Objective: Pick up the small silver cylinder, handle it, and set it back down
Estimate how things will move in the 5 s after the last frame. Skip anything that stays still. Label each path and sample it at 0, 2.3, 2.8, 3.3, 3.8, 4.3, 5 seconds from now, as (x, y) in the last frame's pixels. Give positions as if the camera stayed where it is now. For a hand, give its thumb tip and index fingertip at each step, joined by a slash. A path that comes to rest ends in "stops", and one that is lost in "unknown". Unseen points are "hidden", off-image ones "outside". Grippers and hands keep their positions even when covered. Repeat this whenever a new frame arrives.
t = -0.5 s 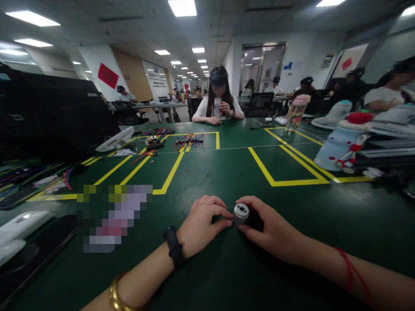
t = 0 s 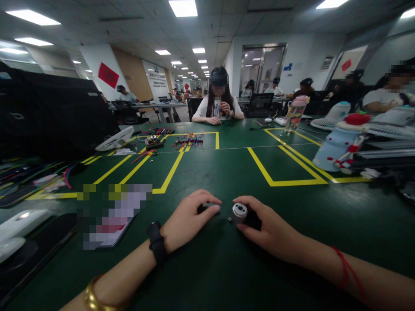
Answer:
small silver cylinder: (239, 214) (379, 202) (379, 202) (381, 200) (322, 195) (242, 214) (247, 210)
tiny metal nut: (230, 219) hidden hidden hidden hidden (241, 209) (232, 202)
left hand: (217, 208)/(222, 205) (178, 201)/(182, 201) (179, 200)/(183, 201) (177, 201)/(181, 200) (180, 199)/(183, 200) (192, 206)/(195, 199) (231, 203)/(234, 204)

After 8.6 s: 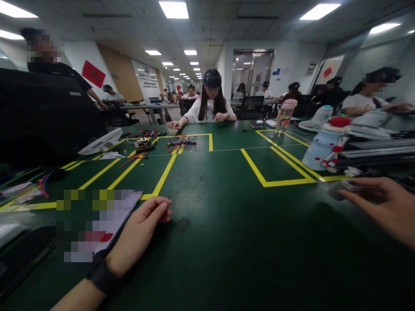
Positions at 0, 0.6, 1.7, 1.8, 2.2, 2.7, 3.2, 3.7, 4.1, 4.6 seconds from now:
small silver cylinder: (343, 190) (234, 218) (236, 217) (237, 217) (238, 216) (237, 217) (269, 200) (358, 196) stops
tiny metal nut: hidden (236, 211) (227, 217) (229, 220) (230, 222) (228, 223) (228, 223) (228, 223) (228, 223) (365, 180)
left hand: (169, 202)/(172, 203) (172, 206)/(177, 204) (226, 215)/(230, 218) (227, 219)/(231, 220) (227, 222)/(230, 223) (207, 204)/(211, 206) (168, 204)/(172, 205) (167, 203)/(171, 204) (167, 204)/(172, 206) (169, 206)/(173, 206)
right hand: (342, 194)/(353, 186) (239, 233)/(235, 207) (240, 231)/(235, 210) (240, 230)/(235, 210) (242, 230)/(237, 210) (240, 233)/(234, 205) (269, 211)/(268, 188) (348, 196)/(363, 180) (233, 229)/(229, 219) (366, 182)/(365, 180)

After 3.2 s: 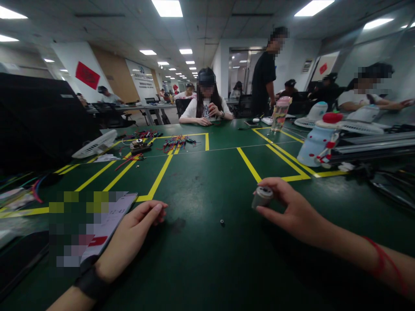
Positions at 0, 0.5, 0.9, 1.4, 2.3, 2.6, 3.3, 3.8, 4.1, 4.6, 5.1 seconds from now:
small silver cylinder: (261, 198) (349, 191) (348, 192) (348, 192) (348, 192) (346, 191) (256, 207) (230, 218) (230, 219) (233, 215) (236, 213)
tiny metal nut: (222, 222) (222, 222) (222, 222) (355, 175) (354, 181) (352, 182) (288, 198) (230, 213) (232, 211) (226, 222) (224, 224)
left hand: (162, 205)/(166, 207) (160, 204)/(165, 206) (161, 205)/(166, 207) (162, 207)/(167, 207) (162, 208)/(166, 208) (162, 208)/(167, 209) (163, 208)/(167, 209) (190, 216)/(195, 207) (231, 210)/(237, 212) (223, 221)/(226, 223) (159, 200)/(165, 200)
right hand: (261, 209)/(260, 186) (339, 191)/(354, 175) (226, 228)/(223, 218) (355, 177)/(355, 175) (355, 179)/(359, 182) (360, 190)/(360, 180) (264, 218)/(264, 196) (235, 234)/(232, 208) (233, 233)/(230, 207) (238, 226)/(230, 205) (237, 223)/(231, 199)

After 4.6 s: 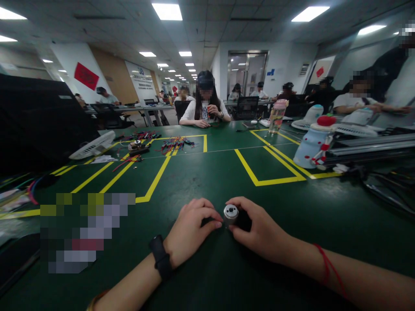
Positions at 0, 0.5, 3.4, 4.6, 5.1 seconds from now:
tiny metal nut: (222, 224) (221, 225) hidden (215, 200) (222, 224)
left hand: (220, 223)/(223, 224) (157, 202)/(162, 202) (161, 206)/(165, 207) (213, 202)/(217, 204) (216, 220)/(221, 214)

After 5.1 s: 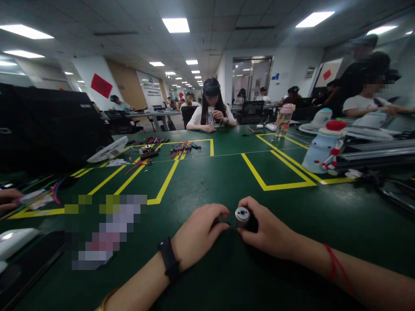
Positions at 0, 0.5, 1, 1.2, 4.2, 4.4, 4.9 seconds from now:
small silver cylinder: (242, 219) (250, 209) (361, 194) (358, 197) (354, 197) (354, 197) (246, 218)
tiny metal nut: (231, 227) (231, 227) (231, 227) (231, 227) (360, 189) (339, 193) (287, 205)
left hand: (224, 223)/(230, 217) (176, 203)/(179, 205) (177, 204)/(180, 206) stops
right hand: (243, 231)/(239, 215) (246, 216)/(244, 201) (347, 196)/(356, 187) (344, 195)/(356, 183) (362, 179)/(368, 190) (355, 182)/(367, 186) (253, 226)/(248, 209)

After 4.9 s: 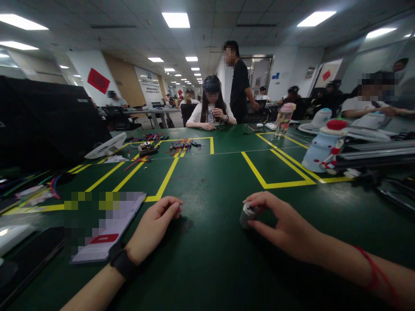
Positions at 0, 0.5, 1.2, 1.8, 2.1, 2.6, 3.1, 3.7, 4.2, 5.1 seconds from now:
small silver cylinder: (248, 215) (236, 219) (236, 219) (238, 218) (239, 217) (304, 190) (329, 194) (360, 198) (360, 198) (357, 197)
tiny metal nut: (289, 203) (236, 214) (238, 211) (231, 227) (228, 228) (228, 228) (228, 228) (333, 171) (368, 187) hidden
left hand: (181, 202)/(184, 205) (200, 211)/(205, 208) (236, 211)/(242, 217) (229, 228)/(232, 227) (202, 204)/(206, 207) (176, 202)/(179, 206) (175, 203)/(179, 205) (175, 204)/(179, 205) (173, 205)/(177, 206) (172, 206)/(176, 207)
right hand: (255, 223)/(250, 206) (238, 234)/(235, 210) (237, 233)/(234, 211) (241, 231)/(237, 212) (241, 233)/(235, 205) (300, 195)/(303, 180) (316, 206)/(318, 182) (337, 177)/(334, 175) (371, 187)/(374, 189) (361, 201)/(367, 187)

